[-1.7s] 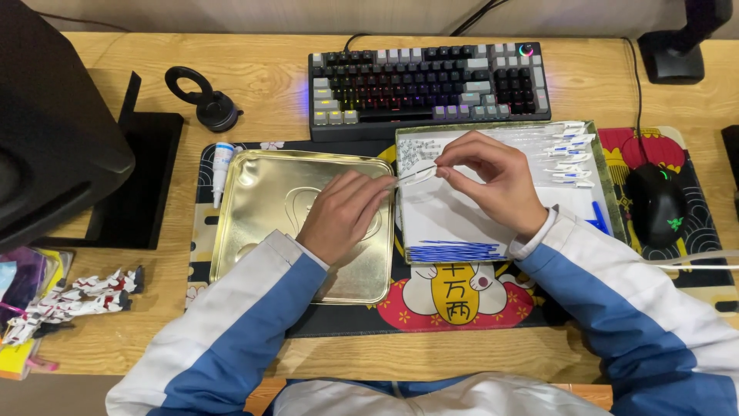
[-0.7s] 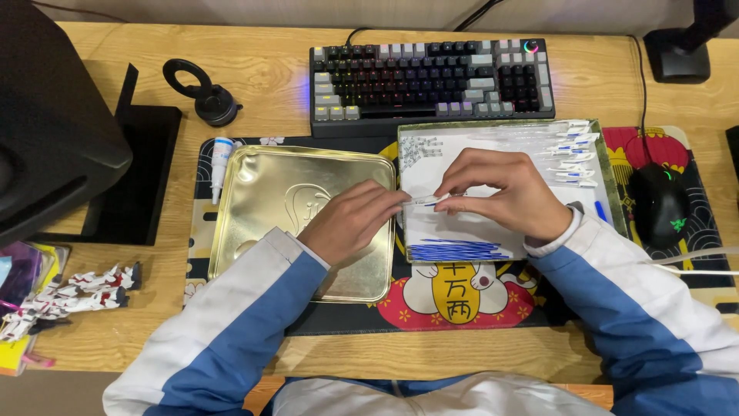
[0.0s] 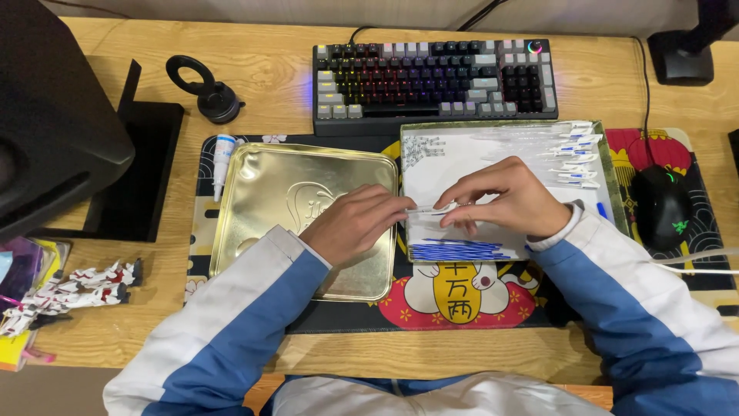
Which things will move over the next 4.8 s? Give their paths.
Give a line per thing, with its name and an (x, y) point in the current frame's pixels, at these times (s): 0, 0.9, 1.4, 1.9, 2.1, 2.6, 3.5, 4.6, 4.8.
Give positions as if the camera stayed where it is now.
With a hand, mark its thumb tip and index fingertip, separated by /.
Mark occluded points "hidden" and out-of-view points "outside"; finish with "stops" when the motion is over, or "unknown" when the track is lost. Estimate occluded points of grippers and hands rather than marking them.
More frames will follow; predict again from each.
thin blue ink refill: hidden hidden hidden hidden hidden hidden hidden (514, 189) (481, 201)
right hand: (445, 224)/(437, 213) (449, 215)/(425, 205) (460, 222)/(459, 209) (550, 247)/(546, 239) (550, 243)/(551, 243) (534, 243)/(543, 235) (474, 242)/(462, 230) (525, 190)/(514, 190) (503, 207)/(483, 204)

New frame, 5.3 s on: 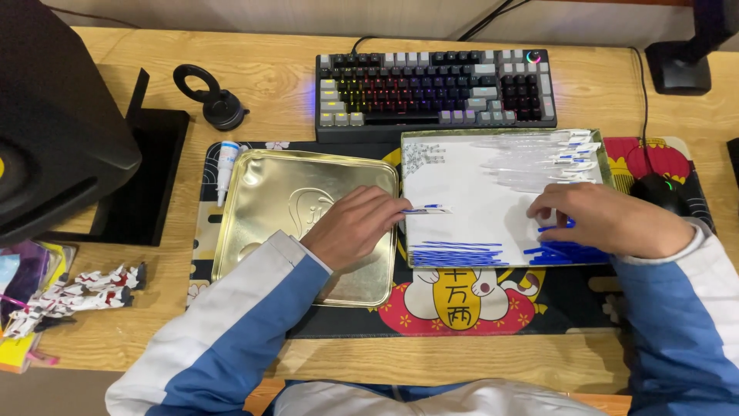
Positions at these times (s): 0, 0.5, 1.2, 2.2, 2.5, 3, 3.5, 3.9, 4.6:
clear pen barrel with white clip: (417, 210) (416, 210) (417, 211) (415, 212) (422, 217) (422, 221) (422, 220) (425, 226) (426, 233)
blue pen plunger: hidden hidden hidden hidden (477, 222) (479, 219) (474, 220) (478, 225) (464, 241)
right hand: (545, 236)/(531, 218) (553, 233)/(550, 236) (556, 229)/(550, 227) (536, 214)/(522, 204) (478, 232)/(479, 224) (459, 228)/(458, 221) (457, 226)/(454, 214) (455, 237)/(457, 232) (475, 249)/(438, 235)

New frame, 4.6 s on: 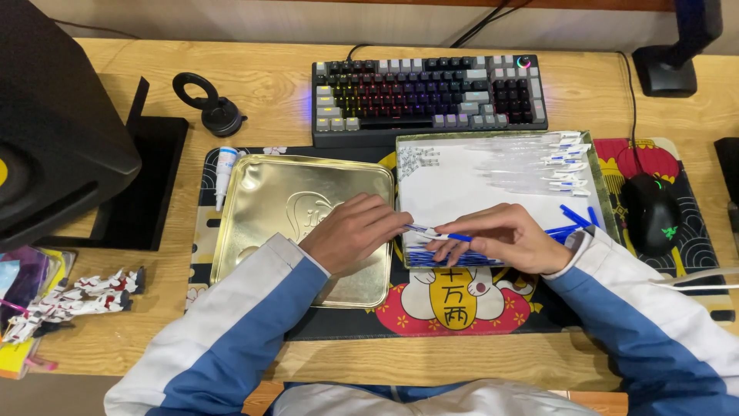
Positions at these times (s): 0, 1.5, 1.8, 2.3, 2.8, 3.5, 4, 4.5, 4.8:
clear pen barrel with white clip: (423, 231) (435, 236) (438, 218) (435, 211) (430, 215) (385, 195) (394, 183) (398, 170) (401, 162)
blue pen plunger: (460, 238) (471, 239) (476, 218) (486, 196) (474, 203) (391, 164) (394, 172) (398, 157) (400, 148)
gold tin lid: (304, 230) (304, 230) (304, 230) (314, 217) stops
left hand: (401, 228)/(411, 221) (416, 232)/(419, 225) (409, 227)/(411, 203) (384, 221)/(389, 195) (380, 222)/(392, 192) (391, 218)/(389, 173) (389, 211)/(387, 173) (399, 185)/(398, 155) (401, 181)/(402, 165)
right hand: (470, 245)/(434, 233) (438, 244)/(433, 235) (445, 224)/(444, 214) (455, 207)/(450, 198) (447, 222)/(442, 205) (449, 204)/(430, 180) (485, 367)/(440, 343) unknown

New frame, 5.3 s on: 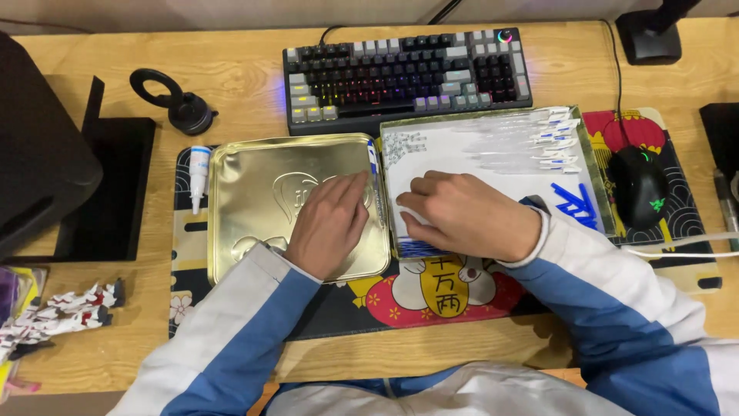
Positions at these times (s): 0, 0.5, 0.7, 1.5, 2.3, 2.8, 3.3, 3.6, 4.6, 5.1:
clear pen barrel with white clip: hidden hidden hidden hidden (472, 133) (415, 208) (423, 190) (422, 192) (415, 192) (413, 191)
left hand: (361, 203)/(368, 176) (361, 211)/(370, 175) (358, 210)/(367, 173) (361, 210)/(369, 175) (359, 204)/(365, 168) (380, 214)/(391, 194) (370, 204)/(381, 192) (369, 206)/(376, 191) (376, 209)/(376, 194) (374, 210)/(376, 195)
right hand: (403, 218)/(417, 217) (384, 233)/(399, 231) (384, 234)/(396, 229) (482, 152)/(481, 137) (479, 143)/(467, 129) (394, 216)/(387, 212) (461, 104)/(447, 107) (502, 89)/(489, 90) (494, 93)/(486, 93) (494, 96)/(487, 91)

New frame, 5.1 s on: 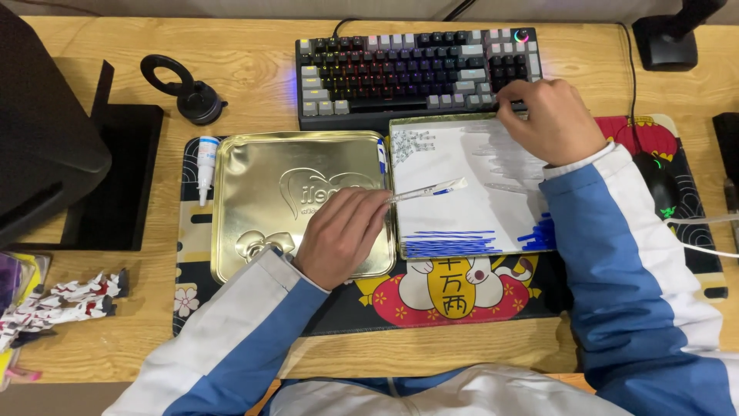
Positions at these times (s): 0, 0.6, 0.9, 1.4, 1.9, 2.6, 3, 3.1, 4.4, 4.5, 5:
clear pen barrel with white clip: (426, 192) (426, 191) (418, 184) (407, 192) (409, 189) (406, 183) (401, 177) (399, 175) (409, 176) stops
thin blue ink refill: hidden hidden hidden hidden hidden hidden hidden hidden (508, 96) (505, 97) (564, 115)
right hand: (506, 102)/(498, 98) (503, 104)/(499, 98) (499, 106)/(498, 99) (495, 106)/(498, 103) (493, 111)/(499, 107) (434, 247)/(437, 238) (434, 237)/(436, 241) (435, 236)/(437, 240) (506, 107)/(507, 87) (504, 108)/(498, 87) (504, 132)/(482, 135)

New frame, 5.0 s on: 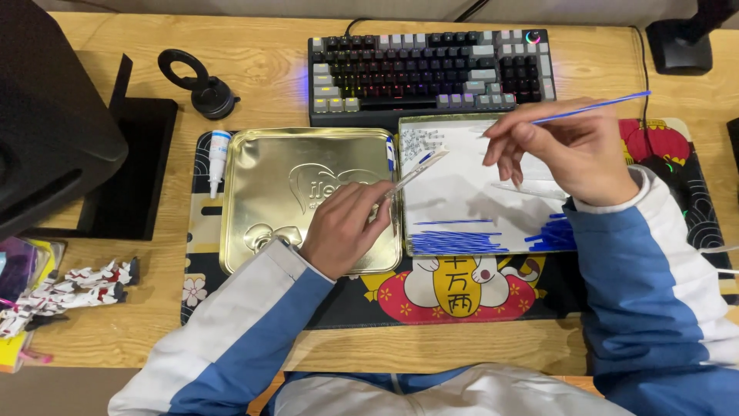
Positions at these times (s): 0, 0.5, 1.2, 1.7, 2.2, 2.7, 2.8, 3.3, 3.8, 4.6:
clear pen barrel with white clip: (417, 172) (421, 180) (406, 186) (408, 191) (409, 193) (426, 193) (426, 183) (423, 179) (421, 175) (423, 181)
thin blue ink refill: (572, 112) (519, 133) (444, 156) hidden hidden hidden hidden hidden hidden hidden
blue pen plunger: hidden hidden hidden hidden (548, 225) (490, 174) (483, 158) (479, 164) (481, 158) (476, 167)
left hand: (387, 201)/(392, 186) (392, 206)/(398, 189) (392, 213)/(394, 193) (393, 213)/(397, 195) (393, 213)/(397, 196) (392, 209)/(400, 195) (388, 205)/(398, 193) (372, 196)/(383, 184) stops
right hand: (511, 127)/(489, 132) (471, 150)/(453, 156) (502, 237)/(492, 225) (540, 237)/(547, 236) (543, 237)/(543, 230) (482, 185)/(474, 175) (475, 168)/(467, 159) (468, 168)/(462, 167) (474, 158)/(464, 160) (461, 175)/(449, 170)

